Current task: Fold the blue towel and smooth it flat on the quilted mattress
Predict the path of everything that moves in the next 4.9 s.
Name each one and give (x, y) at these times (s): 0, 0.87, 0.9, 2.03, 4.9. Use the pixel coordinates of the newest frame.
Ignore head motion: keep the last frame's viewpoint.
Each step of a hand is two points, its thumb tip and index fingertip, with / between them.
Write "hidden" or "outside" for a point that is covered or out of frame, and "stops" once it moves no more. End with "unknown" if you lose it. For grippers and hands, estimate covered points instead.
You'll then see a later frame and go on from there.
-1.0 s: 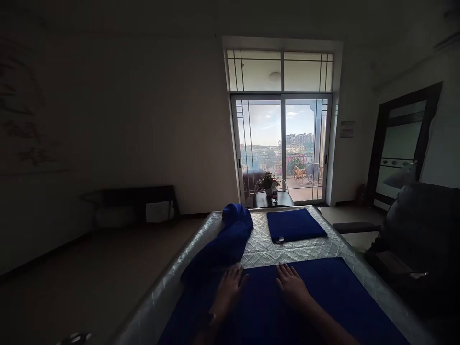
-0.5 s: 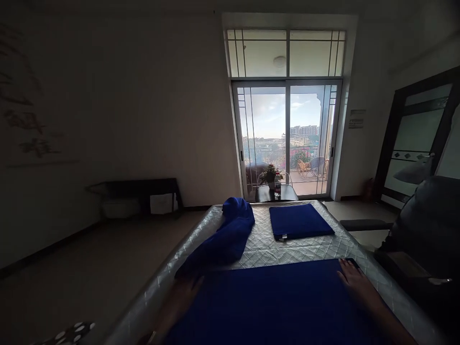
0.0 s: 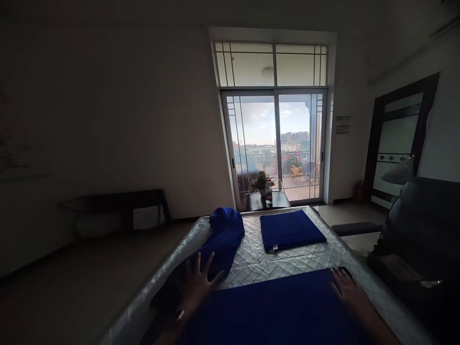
large flat blue towel: (273, 311) (275, 318) (274, 320) (260, 336) (261, 344)
left hand: (219, 272)/(210, 256) (232, 299)/(236, 286) (237, 304)/(240, 289) (192, 310)/(199, 292) outside/(316, 318)
right hand: (332, 287)/(331, 271) (333, 288)/(331, 271) (333, 288)/(332, 271) (269, 301)/(265, 285) (280, 334)/(269, 306)

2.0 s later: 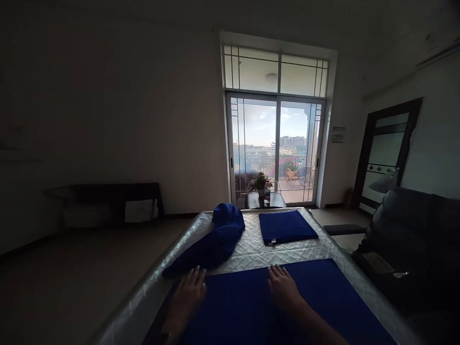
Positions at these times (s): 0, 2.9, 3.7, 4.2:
left hand: (205, 284)/(209, 271) (303, 309)/(309, 286) (261, 300)/(255, 281) (200, 297)/(192, 287)
right hand: (270, 278)/(267, 267) (280, 299)/(273, 278) (280, 300)/(278, 281) (312, 273)/(311, 266)

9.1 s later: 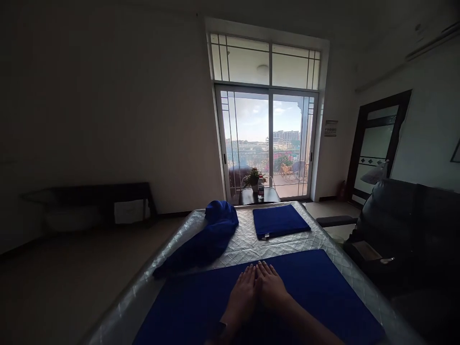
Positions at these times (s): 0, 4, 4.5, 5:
left hand: (260, 282)/(257, 269) (180, 286)/(178, 276) unknown
right hand: (256, 283)/(254, 267) (313, 261)/(313, 250) (317, 259)/(316, 251) (283, 262)/(278, 252)

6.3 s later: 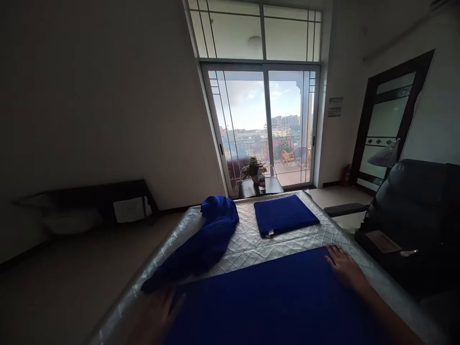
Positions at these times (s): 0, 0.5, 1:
large flat blue towel: (259, 299) (262, 320) (265, 314)
right hand: (329, 262)/(328, 248) (330, 261)/(326, 248) (265, 291)/(260, 269)

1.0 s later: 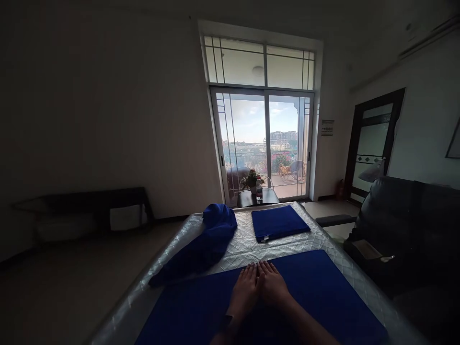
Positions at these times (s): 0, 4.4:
large flat blue towel: (257, 299) (252, 314)
left hand: (263, 278)/(260, 266) outside/(202, 311)
right hand: (257, 279)/(254, 263) (311, 292)/(305, 274)

